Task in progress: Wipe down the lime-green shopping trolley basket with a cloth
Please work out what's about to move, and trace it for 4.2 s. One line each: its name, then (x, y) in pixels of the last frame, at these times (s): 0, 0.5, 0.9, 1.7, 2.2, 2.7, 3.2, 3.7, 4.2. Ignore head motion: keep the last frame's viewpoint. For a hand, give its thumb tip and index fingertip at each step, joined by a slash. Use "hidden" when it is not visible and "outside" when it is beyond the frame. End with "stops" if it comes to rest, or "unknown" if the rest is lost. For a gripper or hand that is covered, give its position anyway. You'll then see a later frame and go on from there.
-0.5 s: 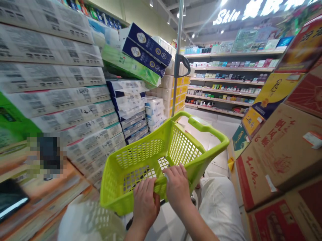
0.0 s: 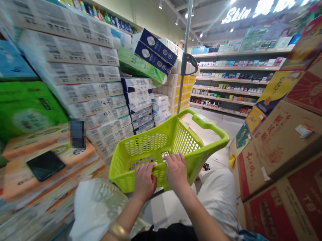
lime-green shopping trolley: (160, 153) (160, 155) (161, 157) (161, 159) (161, 159) (162, 159) (160, 158) stops
small white cloth: (166, 162) (175, 162) (182, 160) (170, 169) (172, 169) (173, 169) (176, 167) (170, 162) (187, 161)
left hand: (151, 176)/(155, 167) (150, 180)/(155, 170) (150, 184)/(155, 173) (149, 185)/(155, 173) (150, 186)/(155, 174) (149, 186)/(155, 174) (147, 184)/(152, 172) (152, 181)/(156, 168) (168, 184)/(172, 167)
right hand: (171, 162)/(164, 160) (178, 163)/(172, 162) (184, 162)/(178, 158) (173, 169)/(166, 167) (176, 169)/(167, 166) (178, 169)/(169, 166) (179, 167)/(171, 164) (171, 164)/(167, 165) (188, 165)/(182, 156)

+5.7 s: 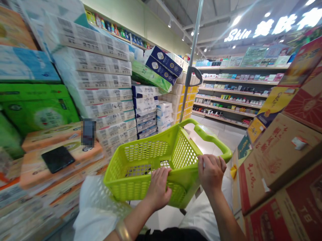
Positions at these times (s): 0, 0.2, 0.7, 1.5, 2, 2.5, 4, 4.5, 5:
lime-green shopping trolley: (161, 162) (162, 163) (162, 163) (163, 164) (167, 164) (167, 163) (180, 149) (180, 148) (179, 152)
small white cloth: (203, 163) (194, 166) (208, 162) (214, 163) (230, 171) (228, 175) (189, 171) (199, 156) (182, 158)
left hand: (166, 188)/(172, 173) (165, 189)/(171, 172) (164, 189)/(170, 172) (164, 188)/(169, 175) (160, 169)/(158, 171) (204, 193)/(208, 176) (178, 167)/(182, 157) (182, 168)/(181, 165) (168, 163)/(165, 169)
right hand: (200, 158)/(198, 159) (190, 162)/(189, 164) (204, 157)/(204, 158) (209, 157)/(209, 161) (222, 164)/(220, 170) (219, 168)/(217, 173) (185, 167)/(181, 170) (194, 150)/(192, 152) (180, 159)/(177, 152)

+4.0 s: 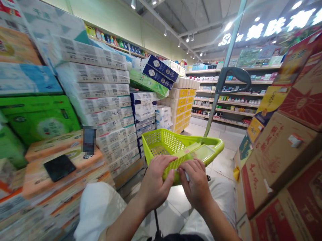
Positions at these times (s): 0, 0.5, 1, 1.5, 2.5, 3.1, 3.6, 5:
lime-green shopping trolley: (176, 153) (177, 151) (175, 155) (174, 155) (173, 154) (172, 154) (169, 155) (169, 154)
small white cloth: (186, 174) (195, 158) (178, 161) (172, 163) (172, 161) (180, 161) (179, 162) (172, 158)
left hand: (174, 170)/(178, 161) (179, 171)/(178, 168) (165, 167)/(163, 172) (158, 167)/(160, 165) (159, 165)/(162, 155) (173, 165)/(175, 155) (167, 166)/(171, 155) (161, 166)/(163, 155)
right hand: (181, 170)/(178, 173) (190, 153)/(189, 155) (177, 162)/(174, 155) (171, 163)/(168, 160) (172, 163)/(167, 159) (182, 163)/(176, 158) (181, 164)/(175, 159) (171, 157)/(168, 158)

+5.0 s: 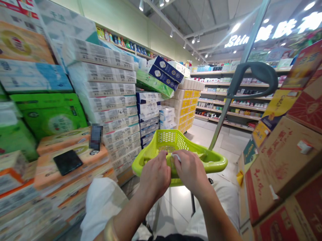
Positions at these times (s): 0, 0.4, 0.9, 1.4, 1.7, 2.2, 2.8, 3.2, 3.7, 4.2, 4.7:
lime-green shopping trolley: (174, 154) (173, 153) (172, 156) (171, 157) (170, 158) (167, 159) (165, 154) (164, 154) (162, 154) (161, 155) (160, 153)
small white cloth: (177, 158) (175, 160) (189, 162) (213, 164) (210, 167) (199, 179) (200, 172) (198, 171) (184, 157) (178, 149) (175, 131)
left hand: (165, 165)/(168, 155) (164, 165)/(167, 152) (157, 165)/(163, 154) (155, 164)/(161, 156) (151, 162)/(156, 155) (138, 154)/(143, 149) (192, 184)/(198, 171) (187, 177)/(188, 169) (176, 167)/(180, 148) (171, 162)/(170, 140) (166, 165)/(163, 139)
right hand: (176, 156)/(172, 158) (174, 161)/(169, 158) (190, 164)/(185, 159) (210, 158)/(208, 165) (206, 162)/(204, 167) (199, 177)/(194, 179) (207, 175)/(199, 173) (201, 170)/(194, 170) (185, 148)/(180, 150) (183, 144)/(178, 137) (172, 140)/(180, 119)

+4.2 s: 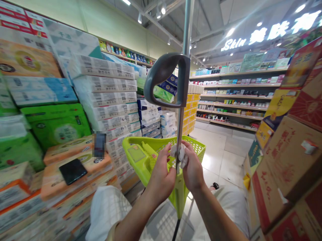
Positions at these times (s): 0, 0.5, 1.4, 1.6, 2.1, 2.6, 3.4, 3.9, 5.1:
lime-green shopping trolley: (164, 161) (162, 159) (158, 162) (158, 162) (161, 162) (160, 162) (156, 167) (156, 169) (163, 159)
small white cloth: (180, 154) (176, 137) (171, 144) (172, 146) (170, 152) (168, 139) (136, 79) (149, 65) (174, 170)
left hand: (173, 168)/(172, 145) (169, 171)/(165, 145) (171, 155)/(166, 134) (168, 150)/(165, 133) (163, 152)/(162, 141) (166, 153)/(161, 132) (160, 128)/(153, 99) (158, 134)/(151, 96) (167, 171)/(170, 160)
right hand: (185, 149)/(179, 143) (174, 146)/(181, 125) (174, 145)/(173, 131) (176, 138)/(170, 136) (169, 150)/(171, 144) (171, 129)/(170, 124) (141, 90)/(111, 56) (162, 92)/(141, 65) (174, 174)/(174, 159)

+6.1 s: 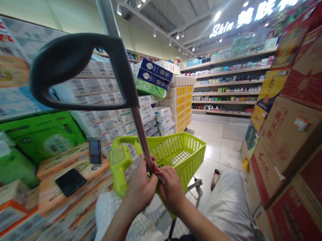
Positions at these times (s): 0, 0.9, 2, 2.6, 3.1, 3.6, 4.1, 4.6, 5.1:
lime-green shopping trolley: (160, 159) (161, 162) (168, 169) (168, 169) stops
small white cloth: (161, 178) (158, 179) (153, 184) (150, 181) (158, 181) (164, 178) (170, 176) (174, 175) (175, 176)
left hand: (156, 172)/(155, 164) (149, 175)/(150, 166) (143, 182)/(139, 173) (142, 180)/(139, 176) (152, 186)/(160, 169) (156, 187)/(160, 167) (156, 188)/(160, 171) (156, 189)/(161, 171) (157, 189)/(161, 175)
right hand: (162, 182)/(155, 174) (163, 185)/(154, 172) (150, 182)/(145, 183) (145, 187)/(141, 178) (158, 182)/(152, 176) (165, 183)/(157, 176) (172, 181)/(167, 174) (175, 180)/(170, 173) (175, 181)/(171, 174)

